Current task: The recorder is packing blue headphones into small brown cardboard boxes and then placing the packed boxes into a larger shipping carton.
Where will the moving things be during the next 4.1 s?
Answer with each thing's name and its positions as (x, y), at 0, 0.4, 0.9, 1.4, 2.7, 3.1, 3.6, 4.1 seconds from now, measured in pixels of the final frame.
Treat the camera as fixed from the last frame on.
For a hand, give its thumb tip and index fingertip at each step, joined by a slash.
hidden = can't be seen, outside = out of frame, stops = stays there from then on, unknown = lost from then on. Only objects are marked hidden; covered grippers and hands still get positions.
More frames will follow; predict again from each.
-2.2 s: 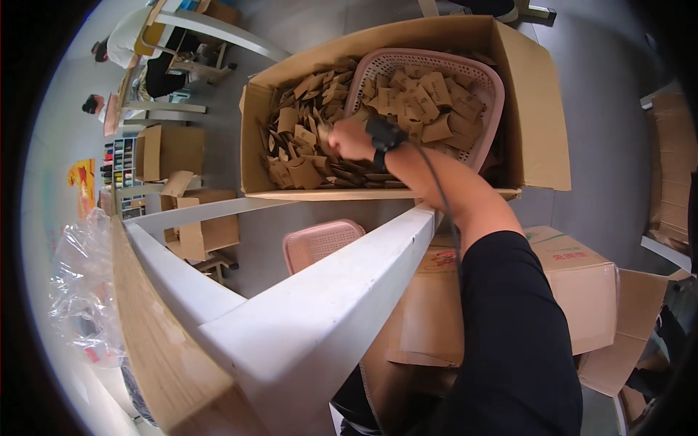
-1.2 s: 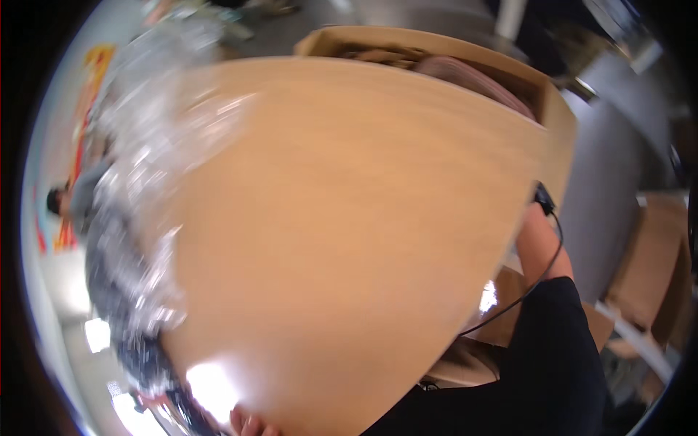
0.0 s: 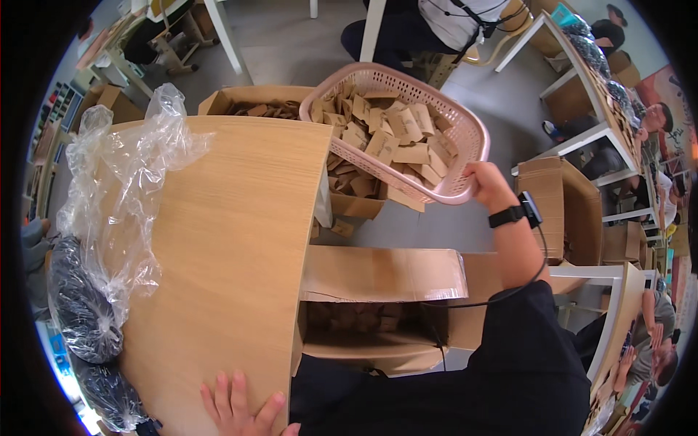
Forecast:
pink plastic basket: (395, 133) (431, 80) (302, 157) (258, 223) outside outside outside outside
pile of small brown cardboard boxes: (387, 133) (413, 62) (257, 149) (202, 219) (170, 413) (173, 412) (148, 382) (158, 379)
left hand: (295, 424)/(278, 391) (290, 416)/(272, 384) outside outside outside (195, 435)/(176, 428) (254, 430)/outside (205, 410)/(175, 387)
right hand: (464, 168)/(461, 164) (585, 136)/(562, 127) (569, 114)/(513, 93) (673, 332)/(658, 152) unknown

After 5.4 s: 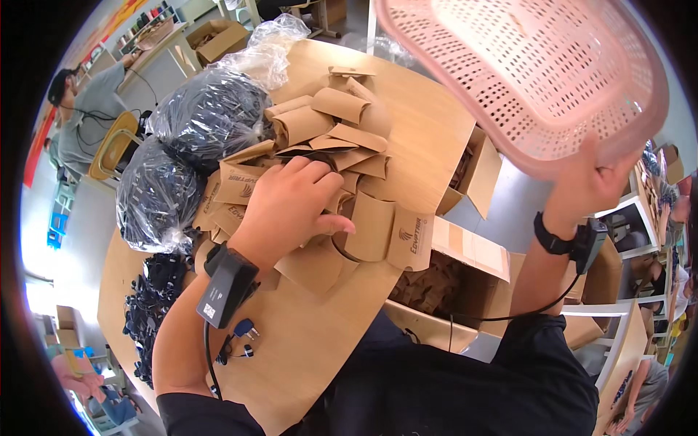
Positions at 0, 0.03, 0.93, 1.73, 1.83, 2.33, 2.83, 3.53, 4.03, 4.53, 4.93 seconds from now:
pink plastic basket: (526, 71) (536, 74) (467, 146) (458, 165) (458, 165) hidden hidden hidden hidden hidden hidden
pile of small brown cardboard boxes: (311, 174) (313, 175) (297, 193) (297, 193) (293, 203) (303, 182) (320, 187) (290, 200) stops
coiled blue earphones: (234, 341) (234, 341) (234, 341) (234, 341) (234, 341) (234, 341) (234, 341) (234, 341) (228, 347) (176, 399) (183, 397)
left hand: (344, 231)/(334, 185) (344, 232)/(334, 187) (319, 306)/(291, 247) (311, 392)/(288, 371) (302, 403)/(286, 385) (278, 410)/(263, 398) (292, 399)/(285, 388) (255, 411)/(248, 402) (217, 396)/(206, 380) (189, 429)/(167, 373) (189, 411)/(177, 374)
right hand: (587, 133)/(627, 128) (596, 136)/(632, 132) (489, 153)/(498, 140) (446, 277)/(417, 225) (404, 281)/(376, 233) (352, 94)/(354, 60) (331, 82)/(331, 75) (276, 331)/(244, 311) (252, 334)/(232, 334) (200, 404)/(176, 402) (218, 424)/(186, 404)

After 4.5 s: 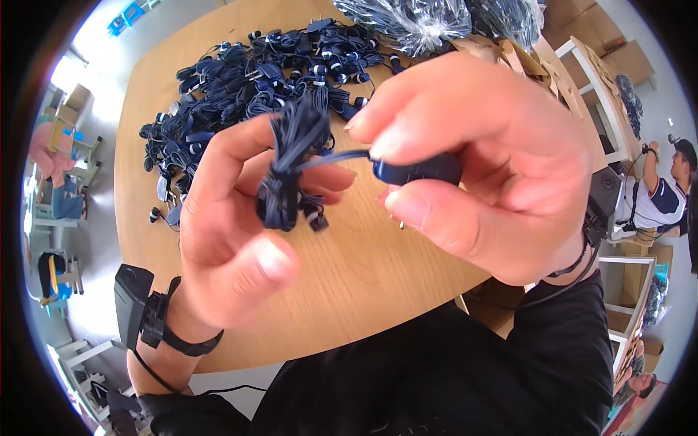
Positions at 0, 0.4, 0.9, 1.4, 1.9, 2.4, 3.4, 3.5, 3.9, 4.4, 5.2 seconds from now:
coiled blue earphones: (300, 163) (311, 175) (367, 231) hidden hidden hidden (358, 250) (366, 247) (368, 272) (333, 299) (484, 290)
small brown EgyptAir pillow box: (442, 91) (442, 91) (442, 91) (442, 91) (441, 106) (417, 98) (353, 150) (355, 149) (320, 184) (295, 162) (368, 208)
left hand: (285, 255)/(290, 119) (311, 208)/(294, 139) (357, 283)/(325, 217) (448, 93)/(431, 71) (428, 111)/(443, 84) (439, 123)/(437, 84) (219, 181)/(315, 94) (245, 178)/(308, 109) (340, 236)/(355, 179) (274, 128)/(341, 101) (372, 252)/(399, 178)
right hand: (410, 202)/(403, 148) (413, 269)/(386, 179) (379, 259)/(356, 194) (383, 363)/(382, 344) (377, 329)/(383, 314) (359, 272)/(358, 246) (379, 252)/(359, 220) (381, 252)/(365, 220) (384, 278)/(358, 258) (349, 318)/(331, 296) (519, 329)/(562, 226)

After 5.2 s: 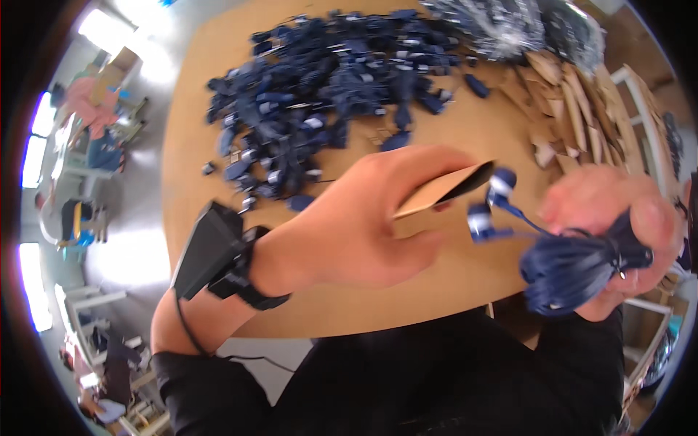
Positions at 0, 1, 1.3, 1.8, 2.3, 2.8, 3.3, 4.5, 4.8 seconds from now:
coiled blue earphones: (573, 262) (533, 312) (538, 288) (521, 232) (495, 207) (506, 295) (474, 210) (458, 239) (452, 239)
small brown EgyptAir pillow box: (442, 191) (416, 201) (427, 222) (420, 217) (410, 204) (435, 239) (419, 209) (435, 221) (438, 226)
left hand: (438, 235)/(473, 168) (430, 232)/(432, 188) (426, 246)/(436, 202) (430, 246)/(451, 207) (434, 233)/(447, 190) (428, 250)/(456, 203) (429, 231)/(444, 183) (436, 246)/(455, 209) (439, 244)/(454, 208)
right hand: (576, 319)/(630, 214) (559, 317)/(570, 267) (556, 307)/(565, 246) (563, 271)/(567, 188) (532, 233)/(544, 177) (562, 306)/(557, 248) (512, 244)/(529, 184) (469, 254)/(483, 232) (471, 284)/(464, 232)

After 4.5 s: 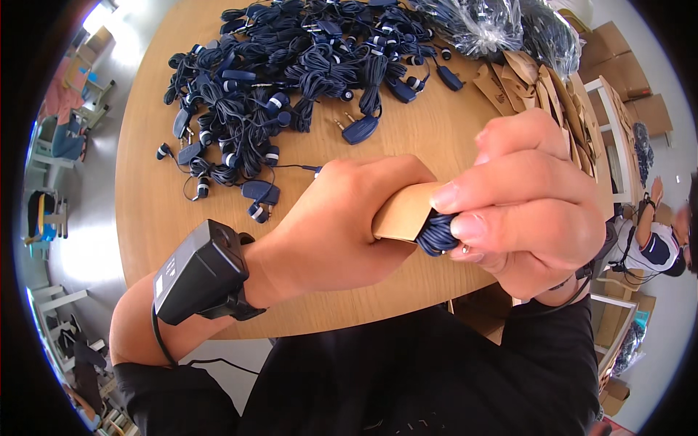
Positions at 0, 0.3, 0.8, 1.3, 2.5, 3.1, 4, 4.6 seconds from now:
coiled blue earphones: (438, 232) (432, 232) (398, 217) (398, 182) (390, 174) hidden hidden hidden
small brown EgyptAir pillow box: (406, 214) (409, 219) (396, 212) (395, 190) (387, 179) (391, 176) (397, 171) (399, 158)
left hand: (406, 241)/(428, 202) (409, 238)/(427, 201) (417, 242)/(441, 198) (410, 225)/(401, 145) (418, 191)/(412, 155) (381, 183)/(417, 168) (378, 165)/(376, 148) (390, 180)/(392, 133)
right hand: (449, 249)/(467, 226) (452, 280)/(444, 224) (422, 259)/(432, 215) (428, 214)/(442, 213) (434, 180)/(438, 177) (429, 187)/(428, 150) (411, 190)/(415, 153) (440, 164)/(424, 142)

